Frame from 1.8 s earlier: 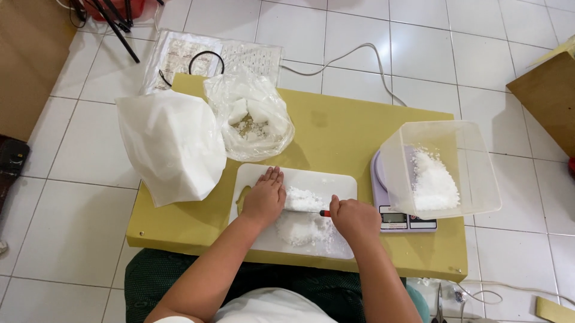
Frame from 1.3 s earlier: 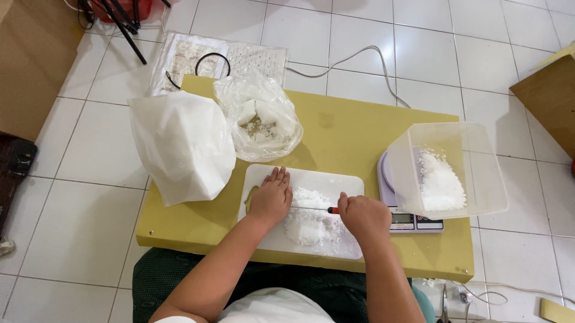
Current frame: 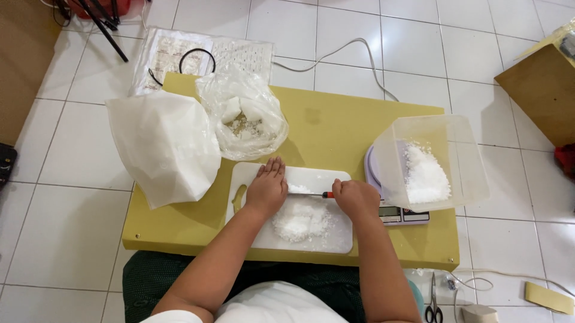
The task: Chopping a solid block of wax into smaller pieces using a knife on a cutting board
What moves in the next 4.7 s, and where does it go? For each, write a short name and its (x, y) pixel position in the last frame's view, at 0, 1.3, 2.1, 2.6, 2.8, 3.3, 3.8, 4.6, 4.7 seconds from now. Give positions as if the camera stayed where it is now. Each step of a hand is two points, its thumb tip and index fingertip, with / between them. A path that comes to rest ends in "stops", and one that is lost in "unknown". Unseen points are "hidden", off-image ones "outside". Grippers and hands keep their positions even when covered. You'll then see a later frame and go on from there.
kitchen knife with red and black handle: (318, 195) (317, 206) (316, 210) (316, 211) (317, 216) (314, 218) (313, 218) (316, 230) (316, 230)
left hand: (283, 181)/(283, 164) (281, 189)/(281, 172) (280, 193)/(279, 175) (281, 192)/(279, 175) (281, 197)/(280, 179) (278, 196)/(278, 178) (277, 198)/(277, 180) (280, 211)/(279, 189) (280, 211)/(279, 189)
right hand: (338, 183)/(343, 195) (338, 196)/(343, 212) (336, 200)/(340, 216) (336, 201)/(341, 216) (340, 206)/(344, 222) (338, 209)/(343, 227) (335, 209)/(339, 225) (338, 221)/(344, 237) (338, 220)/(344, 237)

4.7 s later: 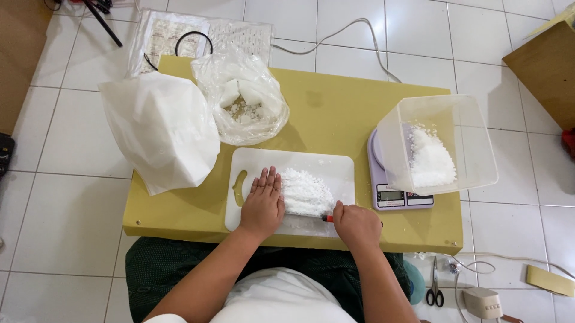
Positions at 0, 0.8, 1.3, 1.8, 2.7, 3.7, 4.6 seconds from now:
kitchen knife with red and black handle: (317, 216) (317, 208) (316, 202) (316, 200) (313, 188) (348, 195) (319, 196)
left hand: (281, 197)/(280, 175) (279, 189)/(277, 166) (279, 184)/(276, 161) (278, 183)/(276, 162) (282, 183)/(285, 171) (290, 230)/(276, 179) (298, 206)/(294, 180)
right hand: (340, 206)/(346, 223) (338, 196)/(343, 210) (337, 192)/(341, 208) (337, 188)/(342, 203) (331, 172)/(340, 193) (363, 224)/(365, 209) (334, 223)/(334, 208)

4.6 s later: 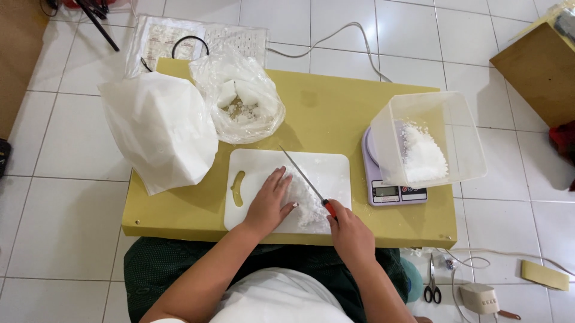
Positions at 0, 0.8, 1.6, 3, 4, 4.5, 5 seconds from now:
kitchen knife with red and black handle: (315, 191) (319, 213) (317, 213) (315, 161) (333, 187) (311, 188) (315, 179)
pile of chopped white wax: (305, 199) (297, 187) (297, 187) (297, 187) (297, 187) (305, 195) (297, 194)
left hand: (295, 202)/(291, 176) (280, 214)/(277, 211) (274, 210)/(277, 211) (273, 159)/(271, 158) (279, 185)/(274, 169) (297, 196)/(289, 173) (271, 177)/(269, 154)
right hand: (330, 217)/(331, 203) (346, 222)/(336, 215) (343, 221)/(332, 214) (334, 167)/(332, 159) (343, 212)/(350, 200) (332, 215)/(331, 199) (334, 194)/(337, 183)

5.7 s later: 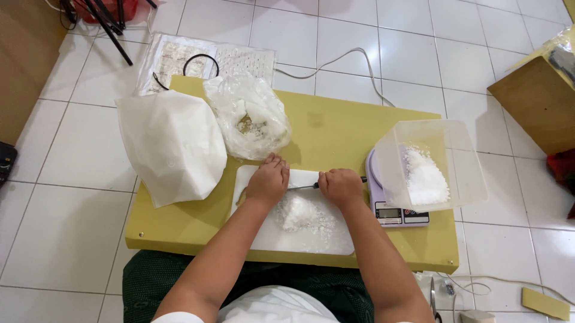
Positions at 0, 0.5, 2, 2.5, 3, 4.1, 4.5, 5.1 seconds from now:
kitchen knife with red and black handle: (311, 187) (311, 187) (311, 198) (310, 200) (311, 201) (311, 210) (311, 203) (309, 199)
left hand: (288, 167)/(285, 165) (285, 167)/(284, 166) (288, 175)/(289, 171) (288, 177)/(290, 171) (289, 178)/(290, 170) (288, 182)/(291, 170) (286, 182)/(290, 170) (275, 202)/(276, 203)
right hand: (321, 175)/(331, 183) (324, 175)/(335, 184) (325, 188)/(333, 197) (323, 190)/(332, 200) (324, 192)/(334, 201) (326, 201)/(335, 211) (323, 197)/(333, 208) (321, 187)/(333, 196)

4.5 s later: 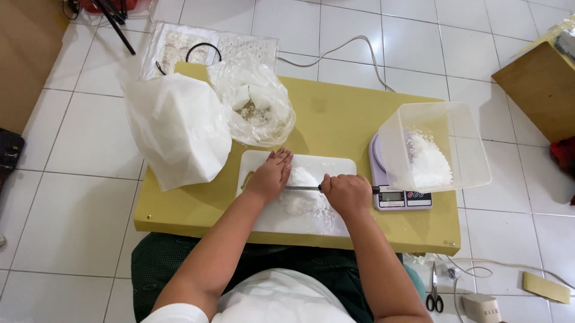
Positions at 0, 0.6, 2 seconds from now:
left hand: (289, 167)/(293, 156) (279, 186)/(280, 187) (287, 181)/(285, 172)
right hand: (326, 181)/(336, 192) (324, 171)/(336, 180) (334, 179)/(344, 200)

